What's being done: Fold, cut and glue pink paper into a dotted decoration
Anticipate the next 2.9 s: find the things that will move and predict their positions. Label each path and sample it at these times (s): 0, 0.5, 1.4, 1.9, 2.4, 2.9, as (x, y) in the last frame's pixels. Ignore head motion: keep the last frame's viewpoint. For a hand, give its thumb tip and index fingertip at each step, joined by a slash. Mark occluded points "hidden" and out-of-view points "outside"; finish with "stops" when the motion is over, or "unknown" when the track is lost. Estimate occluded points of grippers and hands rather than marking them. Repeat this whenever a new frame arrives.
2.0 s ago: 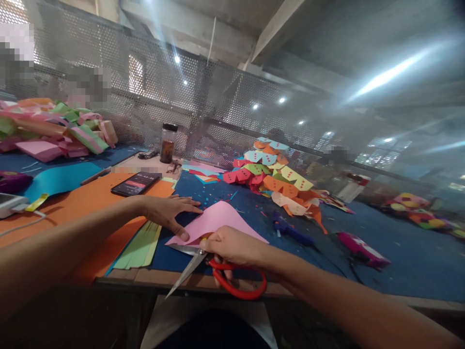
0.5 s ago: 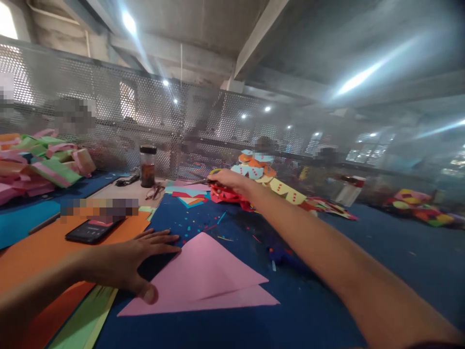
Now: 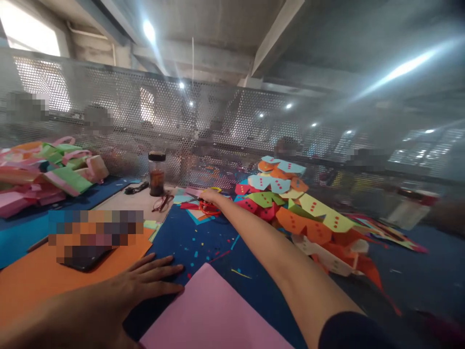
pink paper triangle: (211, 318) (211, 318) (211, 318) (211, 318) (211, 318) (199, 316)
left hand: outside/(182, 287) outside/(182, 287) (164, 322)/(180, 278) (189, 270)/(195, 268) (179, 265)/(189, 267) (191, 283)/(199, 272)

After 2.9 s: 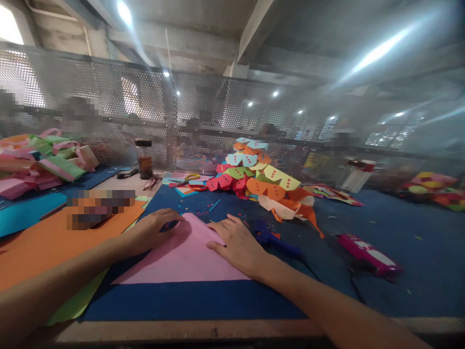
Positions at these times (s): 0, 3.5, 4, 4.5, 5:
pink paper triangle: (187, 252) hidden (150, 190) stops
pink paper triangle: hidden (235, 167) (234, 166) (233, 167) (226, 168)
right hand: (207, 245)/(205, 228) (246, 186)/(241, 176) (246, 187)/(241, 177) (245, 188)/(240, 177) (242, 191)/(236, 177)

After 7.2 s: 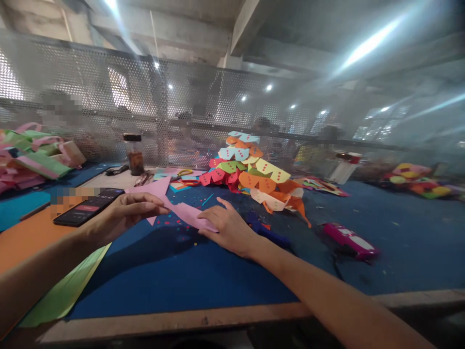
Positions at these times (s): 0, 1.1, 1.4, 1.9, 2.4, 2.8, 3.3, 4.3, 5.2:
pink paper triangle: (186, 213) (188, 257) (189, 258) (188, 255) (188, 254) (188, 253) (188, 252) (190, 257) (190, 257)
left hand: (155, 205)/(161, 205) (173, 289)/(185, 283) (178, 289)/(183, 284) (182, 282)/(183, 284) (183, 279)/(185, 282) (185, 280)/(187, 282) (187, 279)/(188, 282) (191, 281)/(186, 284) (191, 284)/(186, 282)
right hand: (200, 231)/(197, 220) (207, 276)/(208, 286) (207, 280)/(208, 287) (204, 278)/(207, 285) (203, 277)/(206, 284) (199, 276)/(203, 284) (198, 280)/(203, 283) (220, 278)/(225, 281) (228, 277)/(233, 281)

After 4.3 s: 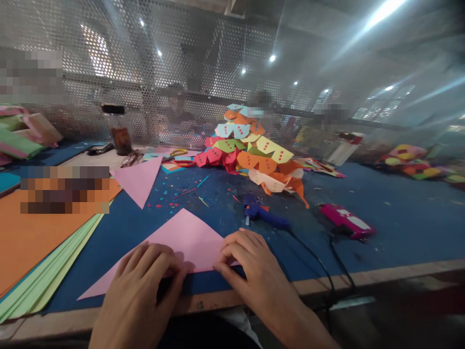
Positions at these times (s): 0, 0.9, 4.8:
right hand: (216, 261)/(222, 264) (224, 260)/(230, 264) (261, 251)/(249, 255)

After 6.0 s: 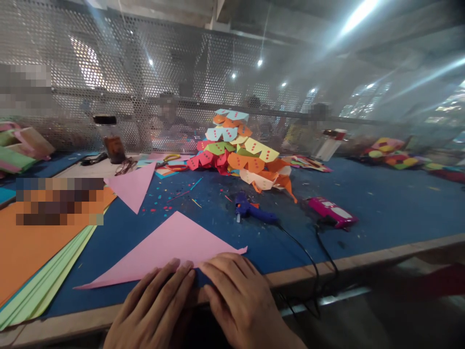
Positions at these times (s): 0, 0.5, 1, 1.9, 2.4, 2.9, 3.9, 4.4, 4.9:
left hand: (176, 301)/(193, 275) (192, 300)/(198, 269) (187, 300)/(195, 270) unknown
right hand: (212, 281)/(198, 266) (218, 277)/(207, 263) (226, 275)/(214, 264) (248, 263)/(237, 259) (248, 262)/(238, 260) (239, 256)/(239, 261) (228, 253)/(226, 258) (226, 256)/(225, 259) (226, 249)/(226, 257)

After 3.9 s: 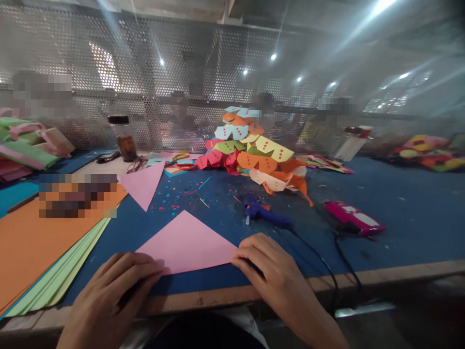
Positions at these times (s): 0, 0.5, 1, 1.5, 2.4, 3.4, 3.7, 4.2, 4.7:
left hand: (156, 281)/(162, 265) (155, 282)/(162, 264) (161, 279)/(166, 263) (165, 275)/(169, 261) (167, 262)/(160, 265) (184, 260)/(182, 262) (182, 259)/(179, 262) (184, 258)/(178, 266) (179, 257)/(177, 264)
right hand: (236, 257)/(234, 262) (234, 260)/(233, 263) (234, 253)/(234, 261) (235, 254)/(236, 260) (232, 253)/(236, 261) (233, 254)/(236, 261) (232, 254)/(236, 261) (216, 259)/(218, 261) (196, 259)/(203, 263)

